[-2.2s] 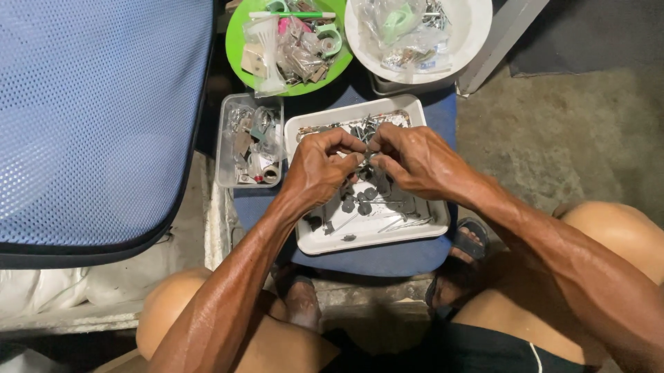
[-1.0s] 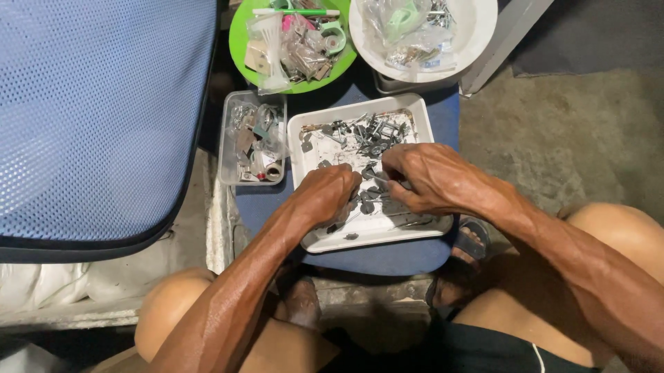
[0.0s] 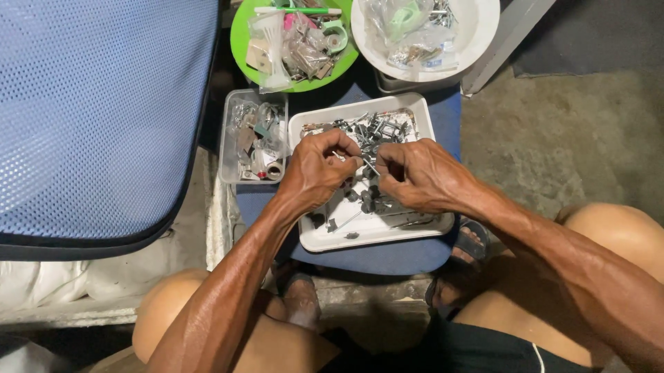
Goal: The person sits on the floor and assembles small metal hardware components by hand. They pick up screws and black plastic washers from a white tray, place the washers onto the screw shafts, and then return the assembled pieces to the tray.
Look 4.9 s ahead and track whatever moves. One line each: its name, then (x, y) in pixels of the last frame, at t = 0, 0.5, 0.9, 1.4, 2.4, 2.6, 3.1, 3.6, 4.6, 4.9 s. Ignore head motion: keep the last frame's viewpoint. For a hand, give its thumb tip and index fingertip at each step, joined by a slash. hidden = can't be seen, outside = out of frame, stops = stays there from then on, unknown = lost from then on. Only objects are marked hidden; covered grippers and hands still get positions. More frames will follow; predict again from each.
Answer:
silver screw with wide head: (371, 167) (372, 163) (366, 154) (384, 148) hidden hidden hidden hidden hidden hidden
left hand: (352, 167)/(356, 158) (361, 169)/(364, 163) (348, 157)/(356, 149) (346, 147)/(353, 143) (370, 179)/(380, 154) (375, 182)/(374, 174) (377, 181)/(360, 180) (321, 138)/(325, 133) (353, 141)/(354, 134) (355, 147)/(357, 139)
right hand: (379, 175)/(388, 181) (381, 170)/(391, 176) (372, 164)/(363, 148) (384, 159)/(385, 142) (415, 157)/(410, 149) (415, 168)/(408, 152) (407, 192)/(400, 170) (410, 162)/(421, 157) (384, 157)/(387, 157) (383, 160)/(387, 158)

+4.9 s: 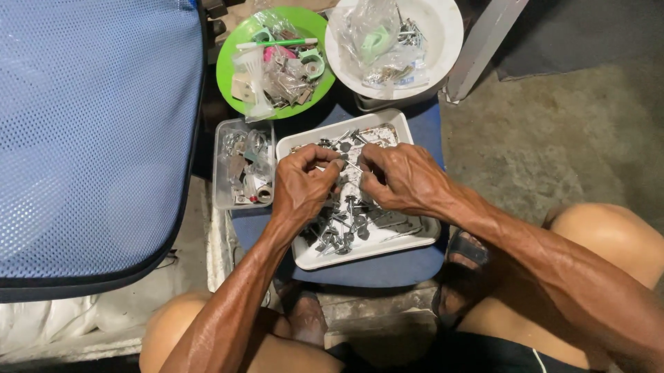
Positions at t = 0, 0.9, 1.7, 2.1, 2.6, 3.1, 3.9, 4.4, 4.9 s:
silver screw with wide head: hidden (359, 164) (378, 165) hidden hidden hidden hidden hidden hidden
silver screw with wide head: hidden hidden hidden hidden hidden (359, 186) (359, 168) (376, 162) hidden
left hand: (338, 166)/(339, 158) (348, 171)/(356, 164) (358, 210)/(362, 200) (323, 187)/(327, 180) (356, 201)/(357, 205) (340, 168)/(345, 167) (349, 168)/(352, 167) (343, 165)/(353, 160) (333, 200)/(330, 197)
right hand: (365, 176)/(369, 174) (362, 167)/(366, 161) (403, 203)/(381, 192) (392, 188)/(384, 183) (387, 181)/(382, 179) (367, 182)/(363, 181) (368, 174)/(361, 163) (382, 167)/(386, 158) (380, 177)/(371, 165)

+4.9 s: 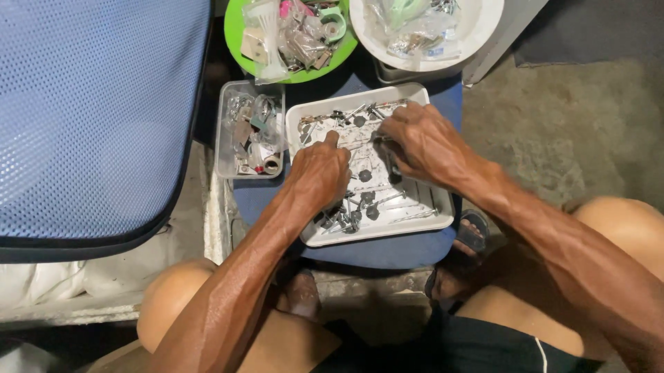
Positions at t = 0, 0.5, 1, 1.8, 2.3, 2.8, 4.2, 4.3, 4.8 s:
silver screw with wide head: hidden hidden hidden (367, 127) (402, 157) hidden hidden hidden hidden
silver screw with wide head: hidden hidden hidden hidden hidden hidden (395, 134) (393, 128) (388, 151)
left hand: (342, 175)/(339, 173) (347, 191)/(351, 188) (337, 123)/(333, 114) (368, 139)/(368, 134) (360, 153)/(367, 159) (349, 136)/(360, 128) (377, 150)/(381, 137) (378, 146)/(386, 139) (371, 152)/(378, 157)
right hand: (394, 155)/(387, 141) (374, 137)/(356, 116) (376, 129)/(368, 126) (383, 128)/(380, 123) (408, 143)/(411, 152) (410, 190)/(403, 189) (402, 139)/(399, 129) (402, 122)/(398, 111) (398, 149)/(397, 137)

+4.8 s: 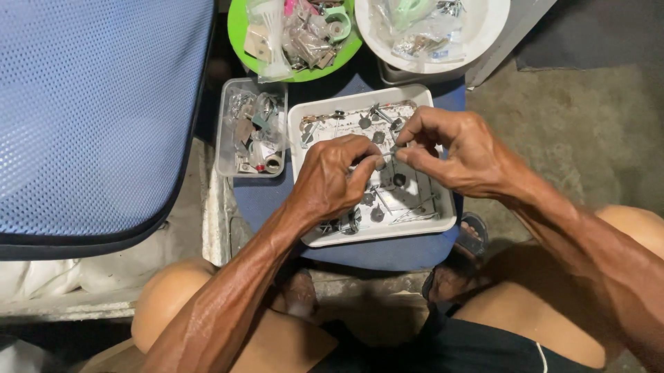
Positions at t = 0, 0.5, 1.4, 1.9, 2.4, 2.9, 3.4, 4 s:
silver screw with wide head: (391, 154) (389, 142) (425, 152) hidden hidden hidden hidden hidden
silver screw with wide head: hidden hidden hidden hidden hidden (397, 131) (404, 157) (405, 146)
left hand: (374, 155)/(381, 160) (383, 145)/(389, 142) (390, 161)/(387, 157) (378, 159)/(387, 154) (366, 139)/(374, 131) (382, 140)/(377, 145) (386, 160)/(389, 165) (396, 151)/(396, 143)
right hand: (402, 152)/(401, 141) (398, 142)/(397, 140) (439, 150)/(448, 159) (414, 220)/(422, 210) (402, 159)/(395, 153) (412, 129)/(408, 120) (401, 162)/(397, 157) (409, 153)/(407, 141)

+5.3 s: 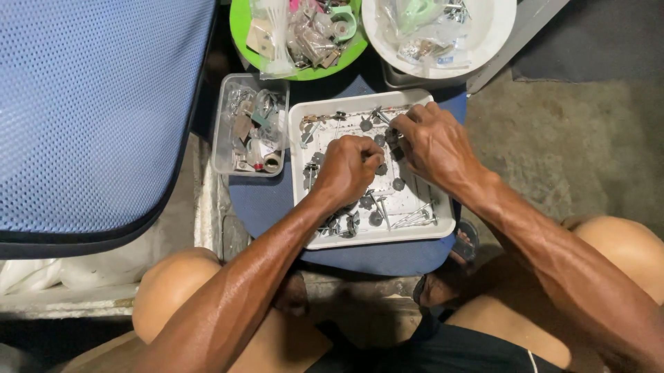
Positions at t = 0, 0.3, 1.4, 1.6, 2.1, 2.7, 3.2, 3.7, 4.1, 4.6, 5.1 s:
left hand: (377, 159)/(385, 158) (369, 139)/(377, 129) (380, 140)/(384, 143) (363, 132)/(366, 137) (365, 153)/(367, 159) (371, 161)/(375, 167) (367, 157)/(375, 154) (375, 171)/(379, 166) (371, 174)/(378, 164) (368, 165)/(376, 160) (348, 141)/(352, 142)
right hand: (407, 142)/(404, 137) (403, 141)/(405, 130) (412, 148)/(410, 150) (418, 163)/(423, 162) (423, 167)/(419, 166) (409, 168)/(407, 166) (404, 169)/(399, 166) (397, 172)/(398, 162) (418, 174)/(408, 150) (421, 158)/(412, 147) (383, 133)/(393, 123)

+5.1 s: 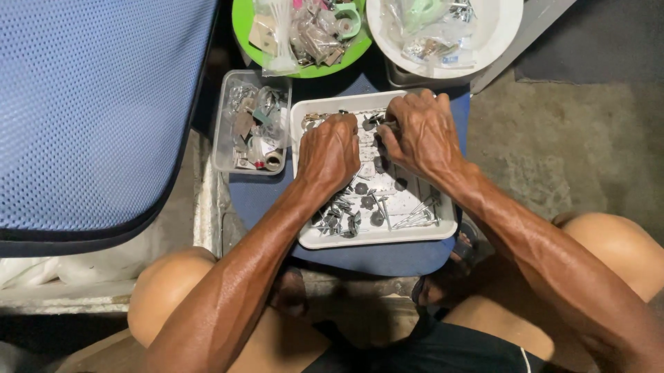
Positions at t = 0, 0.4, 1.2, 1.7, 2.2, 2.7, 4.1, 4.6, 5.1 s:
silver screw with wide head: (382, 116) (384, 103) (393, 127) (401, 146) hidden hidden hidden hidden hidden
black plastic washer: hidden hidden hidden (396, 142) (388, 143) (409, 138) hidden hidden hidden
left hand: (349, 139)/(353, 140) (376, 102)/(373, 99) (399, 139)/(394, 122) (393, 147)/(397, 141) (378, 154)/(387, 143) (401, 145)/(409, 134) (332, 177)/(329, 178) (340, 186)/(339, 186) (336, 186)/(335, 182)
right hand: (385, 132)/(394, 122) (403, 115)/(406, 115) (398, 131)/(403, 124) (418, 139)/(410, 144) (422, 219)/(425, 221) (417, 143)/(410, 130) (377, 182)/(373, 179) (405, 195)/(390, 183) (372, 193)/(363, 189)

